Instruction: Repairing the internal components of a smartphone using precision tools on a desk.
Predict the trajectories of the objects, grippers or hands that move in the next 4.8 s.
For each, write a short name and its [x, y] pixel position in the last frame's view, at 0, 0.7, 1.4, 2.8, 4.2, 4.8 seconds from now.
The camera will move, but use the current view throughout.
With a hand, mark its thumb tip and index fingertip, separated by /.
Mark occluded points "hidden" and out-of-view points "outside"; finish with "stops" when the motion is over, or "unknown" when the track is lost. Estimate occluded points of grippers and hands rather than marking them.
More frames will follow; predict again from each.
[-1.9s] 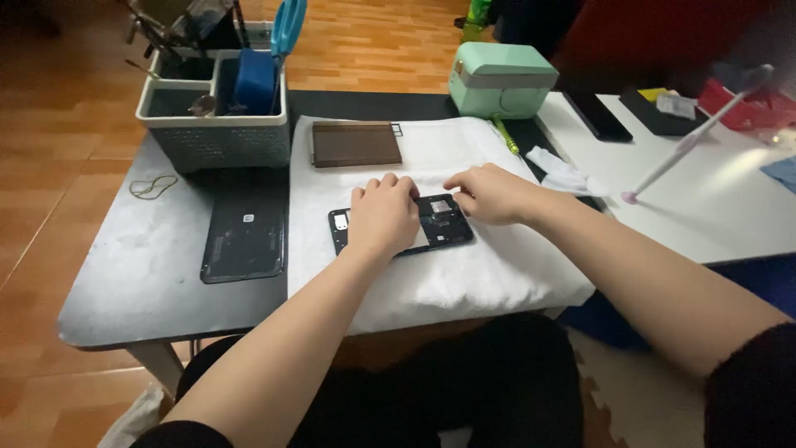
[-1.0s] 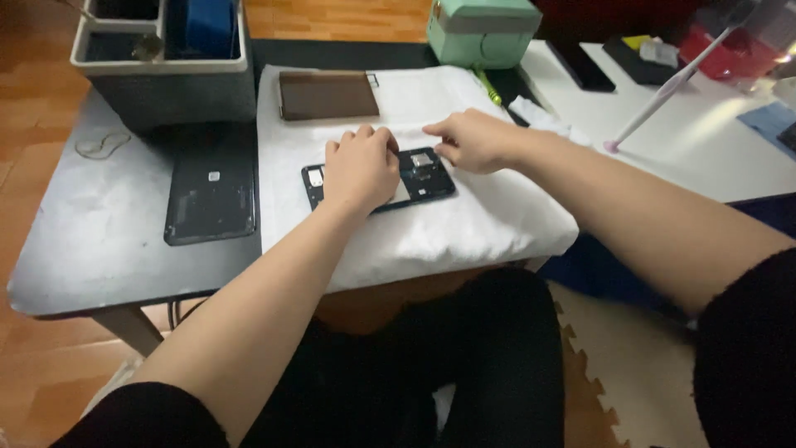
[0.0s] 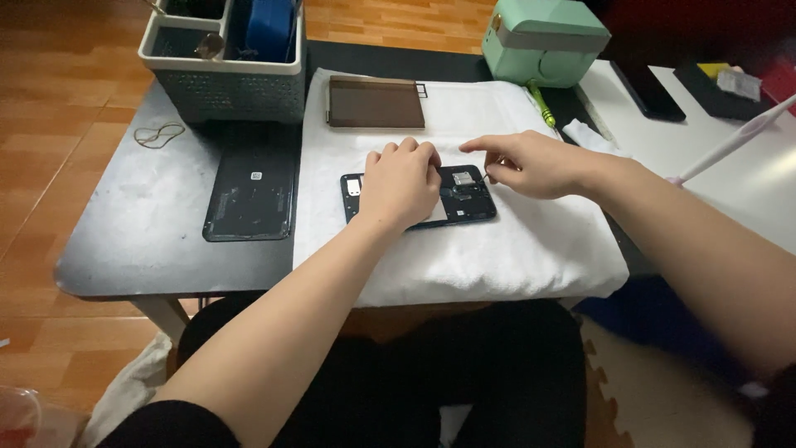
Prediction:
small metal precision screwdriver: [490, 172] [491, 176] [492, 173] [490, 174] hidden [532, 172]
left hand: [426, 172]/[434, 170] [445, 176]/[453, 166] [465, 179]/[476, 179] [464, 179]/[475, 178] [466, 178]/[473, 175] [487, 179]/[481, 178]
right hand: [494, 170]/[467, 153] [494, 166]/[471, 133] [494, 162]/[469, 131] [499, 171]/[473, 148] [498, 174]/[473, 148] [532, 173]/[518, 148]

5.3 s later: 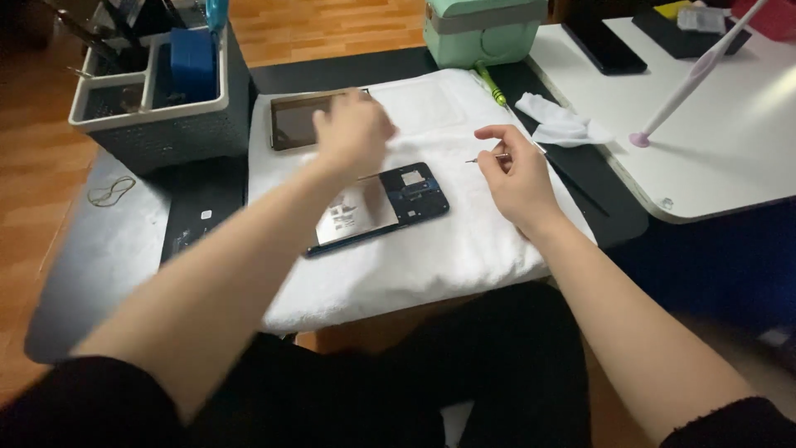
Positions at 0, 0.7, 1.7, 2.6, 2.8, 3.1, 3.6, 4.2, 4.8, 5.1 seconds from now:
small metal precision screwdriver: [490, 157] [488, 159] [444, 176] [434, 180] [431, 181] [432, 183] stops
left hand: [383, 148]/[384, 136] [268, 150]/[272, 138] [409, 171]/[428, 173] [413, 186]/[427, 182] [416, 188]/[431, 182] [412, 188]/[430, 185] stops
right hand: [486, 159]/[477, 137] [485, 164]/[472, 155] [425, 159]/[449, 180] [418, 161]/[450, 187] [417, 159]/[452, 192] [438, 166]/[455, 186] [432, 163]/[456, 177] [436, 181]/[432, 181] [437, 186]/[425, 168] [433, 176]/[421, 165]

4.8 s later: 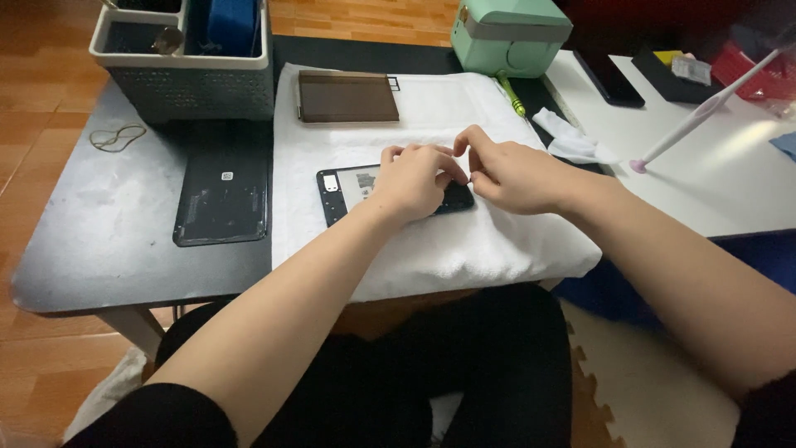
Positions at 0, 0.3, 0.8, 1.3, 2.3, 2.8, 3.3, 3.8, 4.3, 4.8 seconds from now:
right hand: [478, 179]/[466, 160] [473, 169]/[461, 158] [479, 180]/[467, 163] [481, 167]/[473, 159] [476, 162]/[470, 152] [475, 163]/[469, 154] [473, 171]/[468, 155] [465, 162]/[463, 163] [475, 174]/[465, 162] [474, 179]/[465, 162]

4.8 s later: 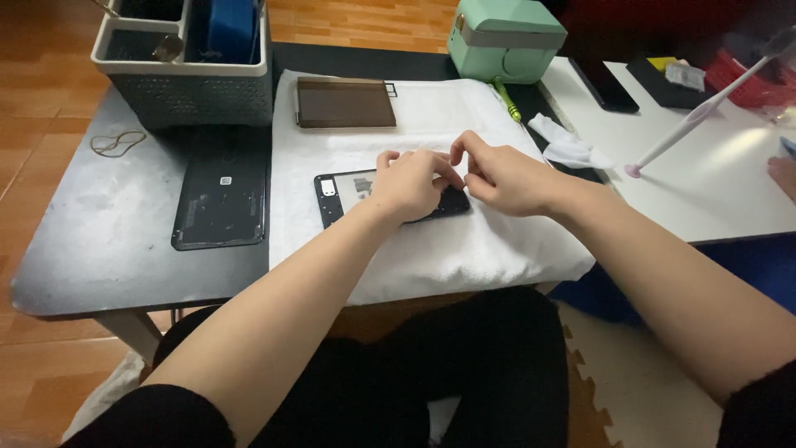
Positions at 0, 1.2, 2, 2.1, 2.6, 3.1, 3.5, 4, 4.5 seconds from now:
small metal precision screwdriver: [465, 185] [465, 185] [466, 188] [467, 188] [498, 179] [501, 180] [511, 176] stops
left hand: [443, 183]/[459, 186] [442, 184]/[458, 187] [444, 183]/[462, 186] [455, 189]/[463, 188] [462, 189]/[462, 188] [453, 183]/[450, 187] [389, 116]/[387, 109] [344, 102]/[344, 97] [318, 107]/[321, 102]
right hand: [470, 183]/[461, 166] [469, 180]/[457, 159] [473, 187]/[458, 164] [474, 190]/[459, 169] [496, 177]/[492, 157] [498, 178]/[495, 161] [500, 178]/[498, 159] [498, 181]/[493, 179] [497, 181]/[493, 179]

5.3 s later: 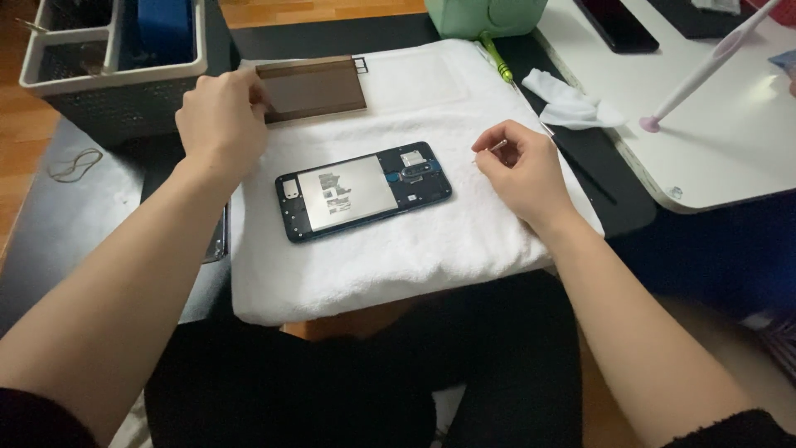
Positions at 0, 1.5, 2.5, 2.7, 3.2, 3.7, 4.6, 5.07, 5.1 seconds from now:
left hand: [257, 106]/[266, 103] [422, 167]/[434, 164] [422, 176]/[443, 182] stops
right hand: [480, 156]/[474, 156] [432, 162]/[456, 175] [439, 160]/[471, 189] [442, 166]/[472, 192] [446, 169]/[467, 190] [455, 162]/[471, 181] [445, 175]/[438, 160] [439, 183]/[434, 165] [437, 182]/[433, 166]

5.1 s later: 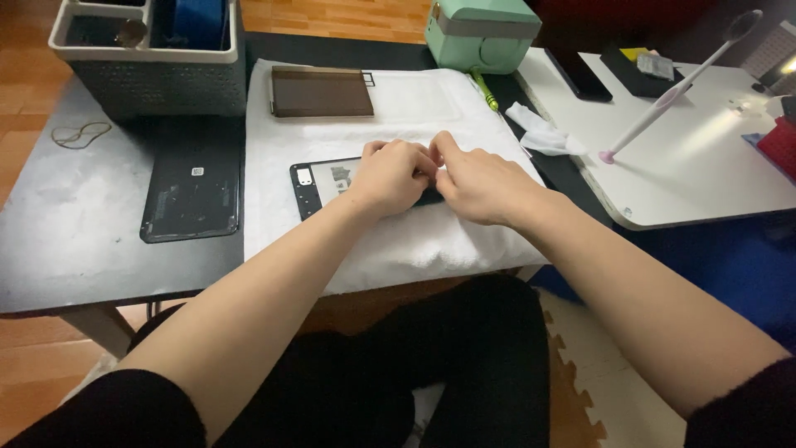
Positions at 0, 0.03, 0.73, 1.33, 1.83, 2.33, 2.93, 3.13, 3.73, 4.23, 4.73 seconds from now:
right hand: [448, 179]/[441, 165] [446, 177]/[440, 166] [445, 176]/[434, 163] [449, 191]/[433, 163] [446, 181]/[436, 166] [451, 182]/[449, 164] [453, 160]/[452, 173] [451, 158]/[452, 175] [442, 159]/[453, 179] [453, 173]/[467, 183] [445, 170]/[450, 175]

